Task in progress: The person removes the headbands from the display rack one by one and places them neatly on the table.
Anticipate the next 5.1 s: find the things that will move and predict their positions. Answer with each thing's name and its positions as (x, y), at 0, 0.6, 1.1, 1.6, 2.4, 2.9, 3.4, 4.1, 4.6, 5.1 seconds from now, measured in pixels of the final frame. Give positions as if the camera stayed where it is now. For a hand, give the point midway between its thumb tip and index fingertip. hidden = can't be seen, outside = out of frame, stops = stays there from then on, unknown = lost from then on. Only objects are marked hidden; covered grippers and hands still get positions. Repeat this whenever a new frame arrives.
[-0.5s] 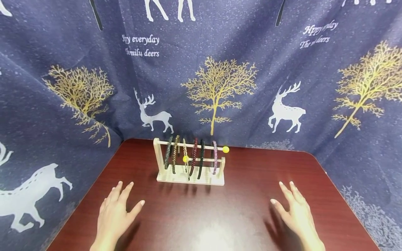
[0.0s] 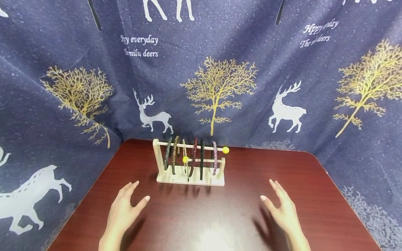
purple beaded headband: (215, 154) (215, 154) (215, 154) (215, 154) (215, 154) (215, 154) (216, 154) (222, 148) (234, 142) (244, 140)
left hand: (142, 189) (148, 185) (150, 181) (153, 180) (156, 177) (158, 179) stops
right hand: (265, 190) (245, 186) (231, 184) (223, 178) (216, 173) (213, 175) (214, 176) (218, 170) (228, 167) (237, 166)

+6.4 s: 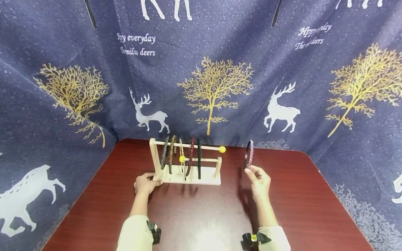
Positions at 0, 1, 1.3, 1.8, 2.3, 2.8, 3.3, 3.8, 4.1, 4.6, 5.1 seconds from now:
purple beaded headband: (251, 151) (240, 153) (237, 153) (232, 155) (229, 156) stops
right hand: (247, 169) (243, 168) (241, 168) (236, 168) (234, 171) (233, 174) (234, 173) (236, 168) (234, 167) (226, 169) (214, 170)

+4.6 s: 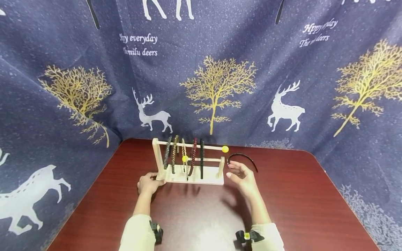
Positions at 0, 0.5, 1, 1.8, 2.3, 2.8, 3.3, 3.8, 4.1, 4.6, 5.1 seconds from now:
black headband: (202, 155) (202, 155) (202, 155) (202, 154) (203, 150) (215, 145) (224, 143) (234, 143) (239, 144) (254, 148) (260, 153)
right hand: (229, 169) (217, 170) (205, 171) (201, 176) (203, 173) (212, 169) (221, 167) (230, 167) (237, 168) (251, 170) (259, 172)

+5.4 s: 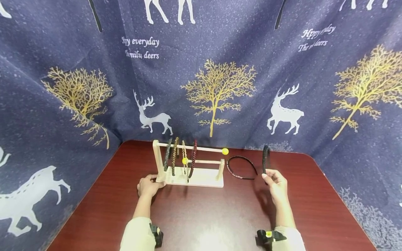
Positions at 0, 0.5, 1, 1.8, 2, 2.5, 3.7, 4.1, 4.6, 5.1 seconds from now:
black headband: (264, 155) (267, 158) (264, 160) (259, 165) stops
right hand: (264, 173) (270, 175) (269, 175) (266, 178) (267, 177) (266, 173) (234, 178) (222, 179) (207, 178) (194, 174)

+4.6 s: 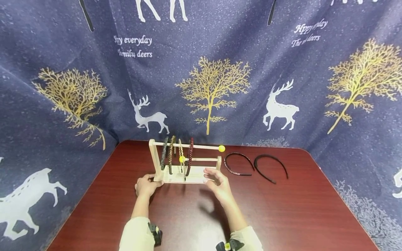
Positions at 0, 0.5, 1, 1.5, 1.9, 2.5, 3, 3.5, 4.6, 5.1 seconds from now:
dark red beaded headband: (191, 152) (191, 152) (191, 152) (192, 152) (194, 147) (206, 141) (217, 140) (227, 140) (254, 141) (270, 144)
right hand: (204, 176) (190, 172) (187, 173) (188, 173) (192, 169) (205, 164) (215, 163) (224, 161) (250, 162) (264, 163)

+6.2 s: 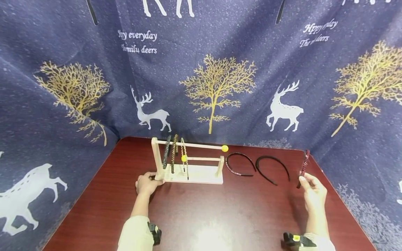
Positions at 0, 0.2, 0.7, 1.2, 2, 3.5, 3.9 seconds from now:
dark red beaded headband: (305, 160) (311, 161) (311, 164) (303, 162) (295, 168) stops
right hand: (302, 176) (307, 176) (310, 177) (305, 174) (298, 178) (289, 171) (284, 175)

